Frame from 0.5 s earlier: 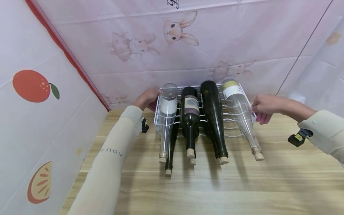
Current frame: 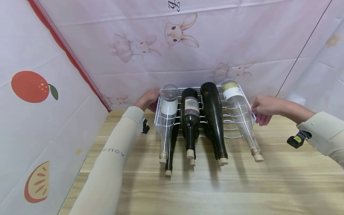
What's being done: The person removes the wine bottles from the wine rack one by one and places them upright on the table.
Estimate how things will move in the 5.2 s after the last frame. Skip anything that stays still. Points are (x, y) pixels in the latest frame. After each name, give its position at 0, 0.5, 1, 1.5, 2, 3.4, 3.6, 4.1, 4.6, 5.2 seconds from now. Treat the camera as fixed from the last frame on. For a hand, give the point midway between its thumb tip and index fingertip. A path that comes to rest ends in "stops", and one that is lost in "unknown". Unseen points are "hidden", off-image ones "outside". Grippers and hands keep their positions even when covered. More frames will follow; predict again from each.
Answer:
clear bottle with yellow and white label: (239, 110) (239, 110) (239, 110) (239, 110) (239, 110) (237, 111) (237, 111) (239, 111) (242, 111) (246, 109)
right hand: (248, 116) (248, 115) (250, 114) (242, 98) (237, 100) (228, 106) (229, 105) (230, 105) (232, 105) (234, 104)

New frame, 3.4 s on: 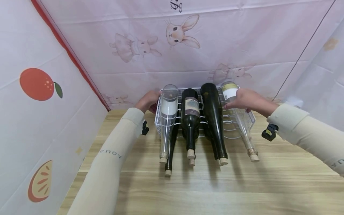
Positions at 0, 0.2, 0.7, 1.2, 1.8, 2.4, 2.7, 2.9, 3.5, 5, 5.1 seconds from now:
clear bottle with yellow and white label: (236, 112) (237, 112) (239, 111) (242, 112) (245, 110) (245, 107) (245, 103) (246, 102) (240, 97) (219, 98) (217, 98)
left hand: (159, 97) (159, 97) (159, 98) (158, 100) (156, 98) (154, 94) (156, 94) (161, 95) (170, 95) (180, 95) (181, 95)
right hand: (228, 106) (229, 106) (230, 105) (232, 106) (234, 105) (233, 101) (233, 99) (232, 97) (229, 94) (212, 96) (211, 97)

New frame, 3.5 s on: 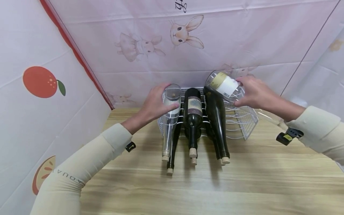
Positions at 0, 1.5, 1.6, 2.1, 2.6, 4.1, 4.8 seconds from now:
clear bottle with yellow and white label: (243, 97) (222, 97) (220, 97) (216, 98) (212, 99) (207, 100) (204, 98)
left hand: (173, 94) (183, 95) (185, 95) (189, 96) (194, 98) (194, 95) (191, 94)
right hand: (232, 94) (216, 96) (215, 96) (209, 97) (205, 100) (201, 100) (206, 98)

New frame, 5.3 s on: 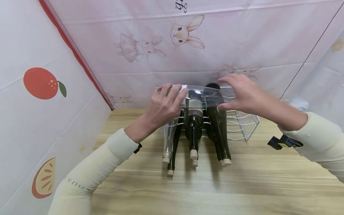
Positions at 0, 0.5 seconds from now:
clear bottle with yellow and white label: (196, 97) (188, 94)
left hand: (180, 93) (169, 93)
right hand: (216, 94) (227, 87)

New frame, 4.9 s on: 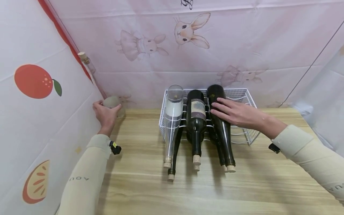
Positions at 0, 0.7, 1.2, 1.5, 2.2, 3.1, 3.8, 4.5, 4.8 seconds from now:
tall tapered dark green bottle: (220, 119) (220, 119) (220, 119) (220, 119) (223, 119) (224, 118) (229, 116) (232, 111) (233, 109)
left hand: (110, 103) (108, 105) (108, 106) (107, 106) (107, 106) (105, 103) (104, 101) (107, 95) (110, 93)
right hand: (218, 111) (219, 111) (219, 111) (219, 111) (220, 110) (224, 109) (227, 107) (228, 103) (229, 101)

